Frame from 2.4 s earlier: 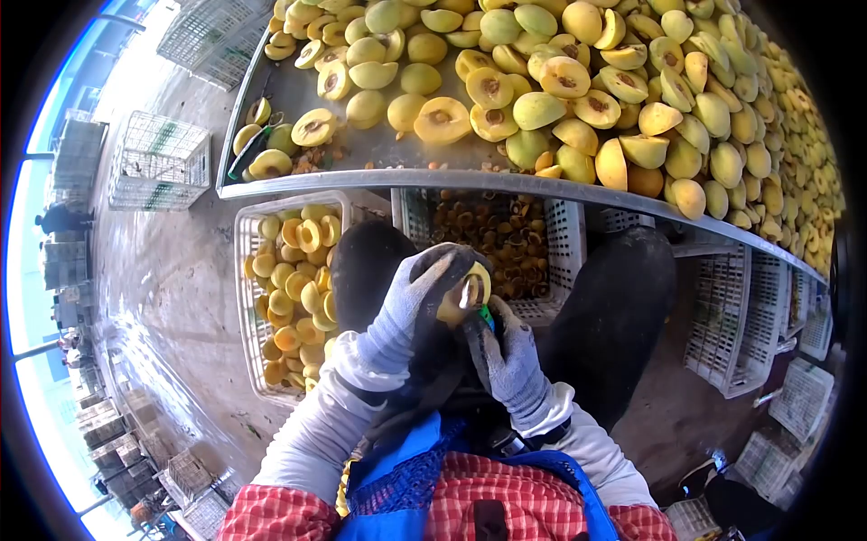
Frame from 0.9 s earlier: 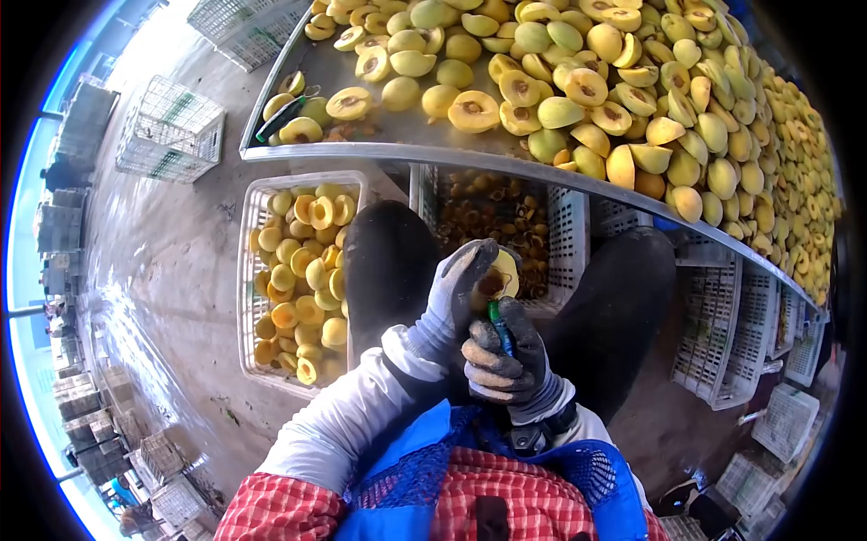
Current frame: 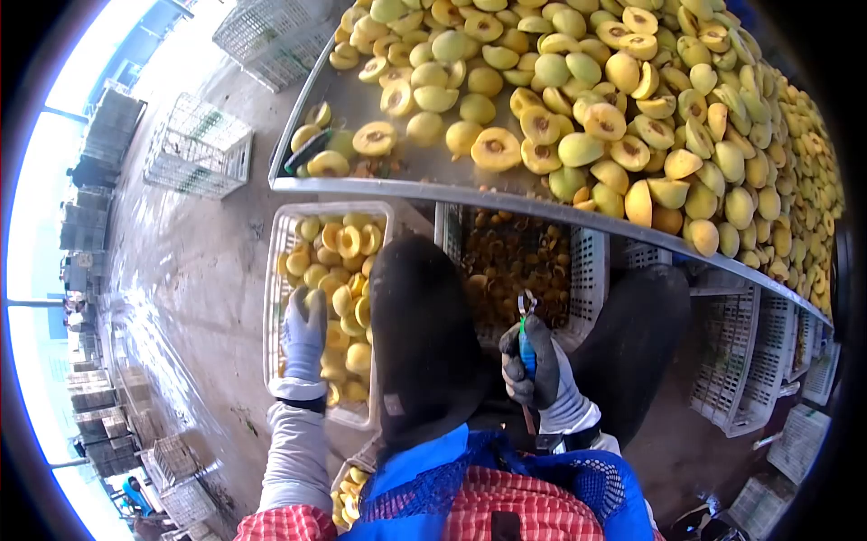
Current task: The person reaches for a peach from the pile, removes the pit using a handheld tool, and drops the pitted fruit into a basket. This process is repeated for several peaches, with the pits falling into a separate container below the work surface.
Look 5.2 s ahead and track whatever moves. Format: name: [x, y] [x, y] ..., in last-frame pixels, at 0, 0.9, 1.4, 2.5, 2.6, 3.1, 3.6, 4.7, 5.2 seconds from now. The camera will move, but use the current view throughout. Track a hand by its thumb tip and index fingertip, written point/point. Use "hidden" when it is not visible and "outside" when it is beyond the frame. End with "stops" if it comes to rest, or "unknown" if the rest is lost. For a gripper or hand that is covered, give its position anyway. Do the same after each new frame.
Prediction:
pitting tool with blue-green handle: [526, 338] [512, 271] [518, 314] [558, 271] [543, 268] [526, 313] [547, 340] [535, 300] [543, 286]
yellow peach half: [375, 138] [486, 245] [506, 281] hidden hidden hidden hidden hidden hidden
yellow peach half: [496, 149] [496, 149] [496, 149] [506, 182] [519, 237] [514, 280] [518, 304] hidden hidden
yellow-green peach half: [425, 128] [425, 128] [425, 128] [425, 128] [425, 128] [425, 128] [425, 128] [438, 159] [517, 172]
left hand: [326, 301]/[307, 291] [486, 223]/[488, 206] [515, 266]/[520, 247] [521, 181]/[505, 162] [524, 218]/[519, 203] [521, 259]/[528, 256] [494, 276]/[516, 279] [445, 172]/[444, 128] [536, 188]/[513, 153]
right hand: [537, 316]/[507, 348] [499, 278]/[505, 270] [509, 325]/[497, 331] [535, 283]/[535, 277] [537, 277]/[544, 264] [517, 320]/[516, 308] [562, 321]/[539, 363] [547, 283]/[519, 315] [546, 285]/[526, 301]

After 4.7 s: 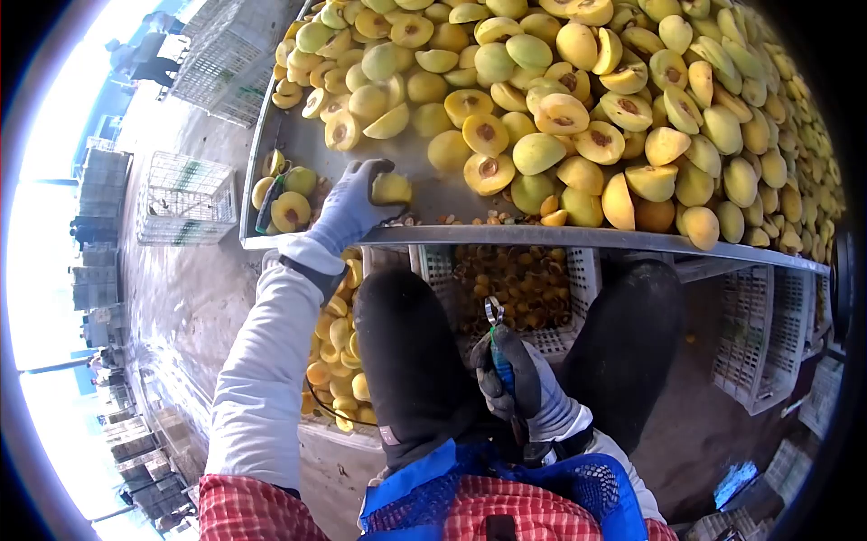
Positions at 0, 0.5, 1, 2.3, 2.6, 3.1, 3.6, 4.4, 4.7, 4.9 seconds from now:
pitting tool with blue-green handle: [497, 345] [504, 330] [506, 330] [518, 332] [531, 314] [504, 357] [479, 388] [494, 363] [497, 360] [499, 358]
yellow-green peach half: [392, 189] [473, 192] [487, 303] hidden hidden hidden hidden hidden hidden hidden
yellow peach half: [489, 172] [489, 172] [489, 172] [495, 181] [502, 277] [481, 328] [472, 346] hidden hidden hidden
yellow peach half: [485, 134] [485, 134] [485, 134] [485, 134] [485, 134] [485, 134] [485, 134] [485, 134] [479, 121] [475, 113]
left hand: [395, 208]/[386, 160] [490, 212]/[460, 176] [479, 296]/[483, 255] [503, 192]/[479, 169] [503, 260]/[499, 233] [482, 311]/[484, 286] [478, 336]/[482, 321] [375, 255]/[352, 228] [487, 140]/[491, 110] [477, 164]/[484, 132]
right hand: [507, 326]/[482, 361] [507, 329]/[488, 347] [484, 351]/[488, 323] [530, 320]/[501, 353] [520, 327]/[527, 309] [491, 373]/[491, 351] [492, 369]/[489, 408] [509, 351]/[484, 386] [510, 350]/[495, 366] [526, 335]/[496, 349]

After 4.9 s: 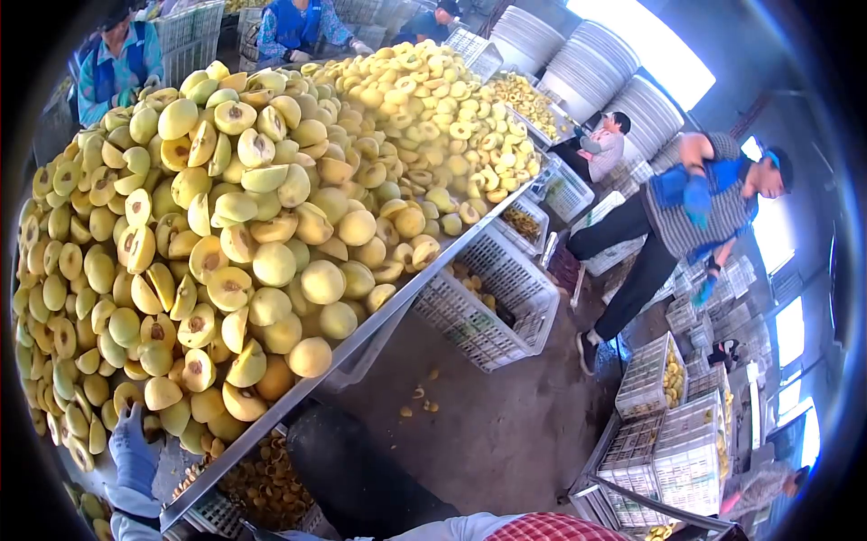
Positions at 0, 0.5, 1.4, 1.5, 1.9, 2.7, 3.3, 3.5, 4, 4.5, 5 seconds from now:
pitting tool with blue-green handle: outside outside outside outside outside [251, 535] outside outside outside outside outside
yellow peach half: [127, 399] outside outside outside hidden hidden hidden hidden hidden hidden hidden
yellow peach half: [135, 439] [135, 439] [135, 439] [135, 439] [135, 439] [212, 531] outside outside outside outside hidden
left hand: [153, 439]/[140, 411] outside/[218, 530] outside outside unknown
right hand: [264, 537]/outside outside outside outside outside outside/[246, 540] outside outside outside outside [250, 534]/outside

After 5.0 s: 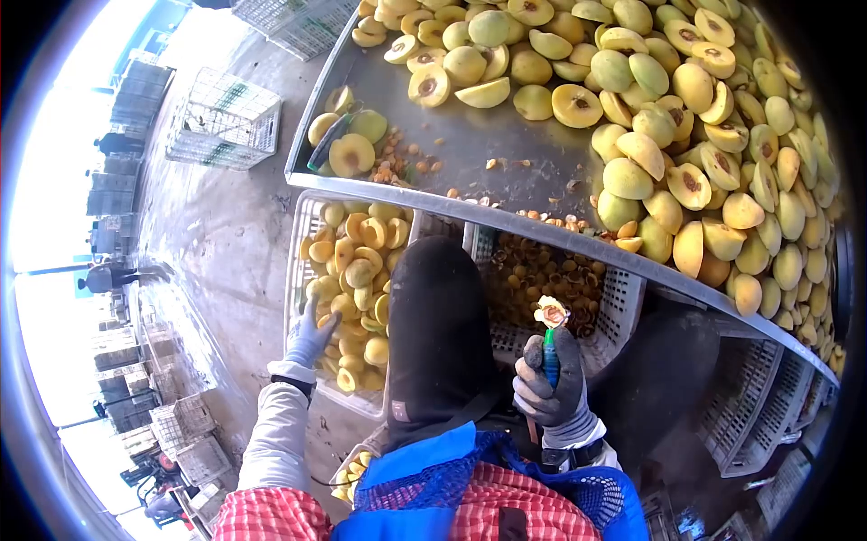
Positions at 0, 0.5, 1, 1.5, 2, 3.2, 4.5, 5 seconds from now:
pitting tool with blue-green handle: [550, 345] [549, 337] [561, 327] [615, 327] [592, 324] [557, 375] [506, 403] [493, 417]
yellow peach half: [641, 154] [641, 154] [641, 154] [622, 155] [560, 312] [545, 343] [521, 357] [493, 349]
left hand: [337, 313]/[315, 289] [376, 317]/[364, 297] [472, 222]/[467, 189] [650, 182]/[640, 150] [570, 304]/[572, 283] [552, 342]/[554, 306] [508, 345]/[531, 337] [473, 341]/[499, 332]
right hand: [566, 330]/[538, 359] [560, 320]/[531, 344] [566, 326]/[537, 348] [615, 326]/[587, 341] [571, 347]/[576, 333] [541, 387]/[548, 362] [526, 386]/[501, 431] [516, 392]/[500, 442]

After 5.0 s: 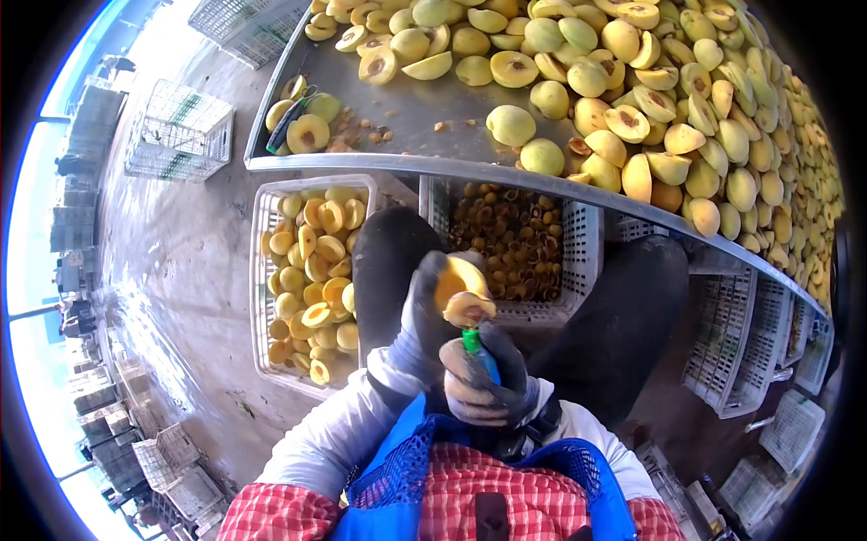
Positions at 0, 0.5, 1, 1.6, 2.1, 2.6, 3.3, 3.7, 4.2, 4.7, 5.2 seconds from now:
pitting tool with blue-green handle: [473, 344] [510, 323] [570, 264] [561, 272] [545, 296] [538, 322] [533, 318] [565, 344] [561, 286] [580, 263] [567, 286]
pale green peach half: [511, 124] [511, 124] [539, 129] [543, 242] [526, 261] [538, 277] [425, 278] [310, 285] hidden hidden hidden
yellow-green peach half: [542, 157] [542, 157] [542, 157] [542, 157] [542, 157] [542, 157] [542, 157] [542, 157] [554, 158] [548, 246] [517, 270]
left hand: [439, 271]/[464, 265] [331, 268]/[304, 244] [552, 150]/[557, 118] [555, 229]/[556, 215] [543, 248]/[540, 236] [555, 276]/[555, 253] [393, 272]/[397, 259] [323, 283]/[306, 263] [560, 167]/[542, 133] [550, 243]/[560, 208] [531, 272]/[527, 254]
right hand: [492, 313]/[486, 371] [525, 304]/[504, 354] [580, 266]/[549, 289] [547, 281]/[543, 271] [533, 307]/[536, 280] [552, 318]/[527, 340] [548, 300]/[529, 344] [569, 313]/[541, 362] [570, 281]/[547, 303] [574, 269]/[548, 272] [541, 296]/[549, 279]

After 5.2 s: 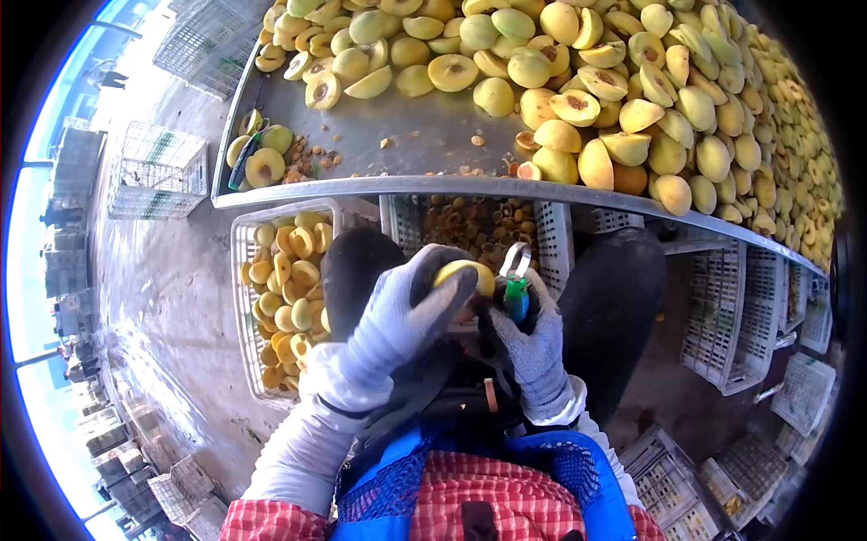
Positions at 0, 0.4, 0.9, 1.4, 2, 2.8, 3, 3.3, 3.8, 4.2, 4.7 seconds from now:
pitting tool with blue-green handle: [515, 291] [488, 315] [489, 326] [458, 348] [499, 296] [537, 253] [506, 271] [491, 302] [490, 306] [488, 281] [597, 247]
yellow-green peach half: [465, 280] [467, 280] [480, 294] [473, 301] hidden hidden hidden hidden hidden hidden hidden
yellow peach half: [558, 137] [558, 137] [558, 137] [558, 137] [558, 137] [506, 211] [479, 238] [480, 262] [325, 280] hidden hidden
left hand: [469, 283]/[469, 264] [443, 269]/[455, 249] [473, 284]/[488, 268] [447, 290]/[465, 282] [315, 247]/[291, 225] [509, 201]/[507, 173] [468, 218]/[475, 203] [468, 243]/[481, 226] [305, 275]/[317, 265] [540, 177]/[517, 142] [596, 177]/[574, 141]
right hand: [488, 304]/[497, 285] [478, 327]/[483, 309] [488, 343]/[475, 341] [474, 328]/[449, 366] [511, 282]/[481, 310] [522, 271]/[522, 253] [491, 285]/[497, 262] [464, 325]/[466, 302] [504, 290]/[484, 329] [506, 272]/[479, 300] [600, 254]/[559, 263]

